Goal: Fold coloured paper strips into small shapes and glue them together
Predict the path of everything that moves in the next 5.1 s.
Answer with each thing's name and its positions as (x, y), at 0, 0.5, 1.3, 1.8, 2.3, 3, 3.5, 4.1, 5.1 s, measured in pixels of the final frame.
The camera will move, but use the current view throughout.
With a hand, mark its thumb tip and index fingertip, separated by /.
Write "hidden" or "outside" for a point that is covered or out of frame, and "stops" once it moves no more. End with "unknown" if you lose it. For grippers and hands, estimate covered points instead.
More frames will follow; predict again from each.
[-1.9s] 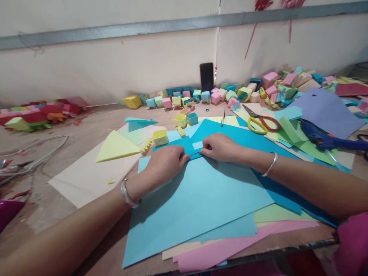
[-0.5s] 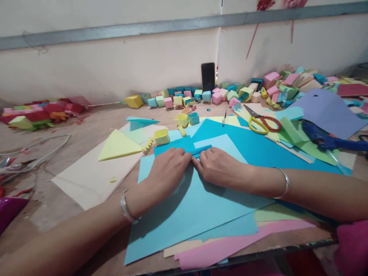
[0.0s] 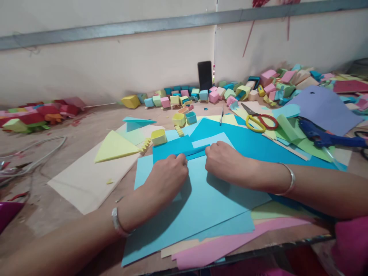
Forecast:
small blue paper rectangle: (172, 149) (168, 152) (179, 143) (170, 149) (168, 151) (170, 147) (176, 143) (182, 154) (182, 147)
left hand: (177, 168)/(179, 174) (172, 171)/(176, 177) (180, 155)/(178, 157) (180, 161)/(182, 166) (183, 165)/(186, 169) (186, 158)/(185, 158) (188, 154)/(188, 157) (185, 149)/(184, 152) (181, 154)/(192, 154)
right hand: (215, 162)/(217, 168) (221, 161)/(220, 167) (205, 159)/(206, 163) (205, 153)/(205, 158) (208, 155)/(207, 159) (206, 149)/(206, 154) (197, 152)/(198, 156) (205, 142)/(202, 143) (199, 148)/(200, 150)

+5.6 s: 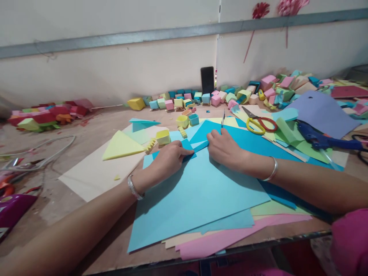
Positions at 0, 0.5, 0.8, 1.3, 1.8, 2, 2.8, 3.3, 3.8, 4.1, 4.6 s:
narrow blue paper strip: (199, 148) (197, 150) (194, 152) (196, 150) (196, 151) (199, 148) (187, 141) (195, 164) (211, 198) (209, 196) (208, 189)
small blue paper rectangle: (184, 146) (184, 146) (184, 145) (176, 148) (174, 149) (174, 150) (173, 156) stops
left hand: (184, 153)/(194, 153) (184, 154)/(194, 154) (185, 154)/(194, 154) (177, 162)/(177, 170) (176, 166)/(177, 172) (174, 169)/(178, 175) (206, 175)/(205, 179) (197, 162)/(199, 162) (206, 199)/(210, 196) (205, 196)/(210, 194) (205, 189)/(211, 185)
right hand: (214, 146)/(215, 150) (209, 151)/(210, 156) (206, 147)/(204, 148) (205, 151)/(206, 155) (206, 154)/(206, 157) (215, 151)/(215, 156) (200, 147)/(198, 148) (195, 154)/(194, 157) (195, 154)/(193, 155) (195, 151)/(193, 153) (197, 146)/(194, 148)

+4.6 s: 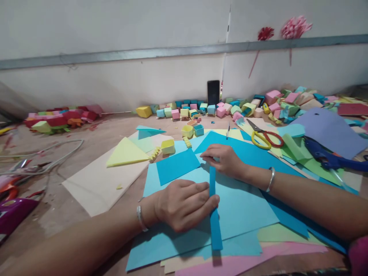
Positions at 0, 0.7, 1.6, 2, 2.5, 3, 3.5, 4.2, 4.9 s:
narrow blue paper strip: (214, 207) (213, 208) (198, 166) (197, 167) (195, 161) (197, 158) (198, 153) (201, 155) (198, 153)
small blue paper rectangle: (178, 166) (200, 148) (206, 143) stops
left hand: (211, 207)/(217, 203) (212, 210)/(219, 203) (192, 165)/(200, 163) (193, 164)/(198, 157) (196, 155)/(194, 157) (196, 155)/(199, 160) (194, 153)/(193, 154) (194, 158)/(193, 159) (192, 154)/(190, 161)
right hand: (203, 158)/(200, 160) (208, 157)/(214, 162) (202, 166)/(202, 165) (203, 173)/(195, 174) (200, 166)/(199, 167) (202, 160)/(204, 163) (200, 161)/(200, 154) (201, 159)/(203, 160) (203, 154)/(204, 158)

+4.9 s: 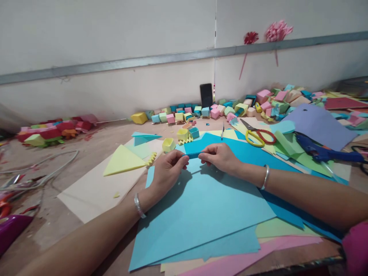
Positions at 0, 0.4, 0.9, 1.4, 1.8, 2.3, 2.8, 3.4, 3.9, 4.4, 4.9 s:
narrow blue paper strip: (194, 156) (196, 158) (196, 160) (196, 162) (197, 163) (197, 163) (197, 164) (197, 165) (197, 165) (195, 166) (196, 169)
left hand: (188, 157)/(187, 164) (192, 159)/(190, 164) (191, 163)/(194, 162) (194, 166)/(195, 169) (194, 167)/(195, 171) (194, 167)/(195, 171) (193, 167)/(195, 171) (195, 170)/(195, 174) (194, 170)/(194, 173) (191, 170)/(193, 175) (185, 169)/(191, 177)
right hand: (199, 156)/(200, 160) (200, 157)/(208, 163) (197, 163)/(197, 164) (202, 163)/(199, 165) (201, 163)/(204, 168) (200, 163)/(206, 170) (201, 164)/(206, 170) (201, 164)/(207, 170) (201, 167)/(207, 173) (199, 169)/(202, 177) (205, 174)/(201, 181)

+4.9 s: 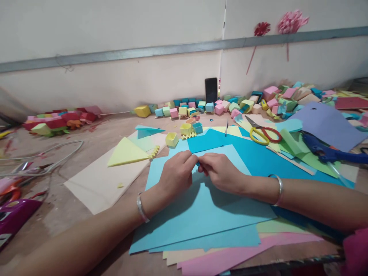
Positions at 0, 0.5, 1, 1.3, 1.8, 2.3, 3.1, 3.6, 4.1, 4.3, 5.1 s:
narrow blue paper strip: (198, 163) (200, 159) (197, 157) (197, 158) (198, 163) (199, 155) (196, 155) stops
left hand: (187, 163)/(194, 171) (190, 167)/(200, 164) (200, 163)/(199, 163) (196, 161)/(197, 162) (196, 164)/(198, 167) (194, 158)/(198, 157) (198, 158)/(198, 157) (200, 159)/(196, 156) (199, 155)/(194, 160) (198, 154)/(193, 160) (201, 160)/(197, 159)
right hand: (207, 169)/(204, 175) (199, 153)/(201, 162) (201, 157)/(199, 157) (200, 160)/(198, 161) (199, 165)/(207, 168) (201, 158)/(201, 159) (199, 160)/(202, 166) (198, 161)/(202, 169) (198, 162)/(204, 168) (197, 165)/(201, 165) (203, 158)/(201, 160)

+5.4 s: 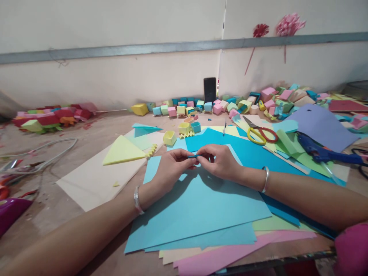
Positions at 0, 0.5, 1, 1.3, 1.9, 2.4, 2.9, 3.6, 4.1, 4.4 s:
left hand: (200, 160)/(196, 159) (198, 159)/(194, 158) (197, 159)/(195, 159) (196, 160)/(196, 160) (198, 162)/(198, 162) (198, 162)/(191, 152) (199, 163)/(194, 155) (200, 166)/(196, 156) (200, 157)/(199, 158) (194, 155)/(196, 155)

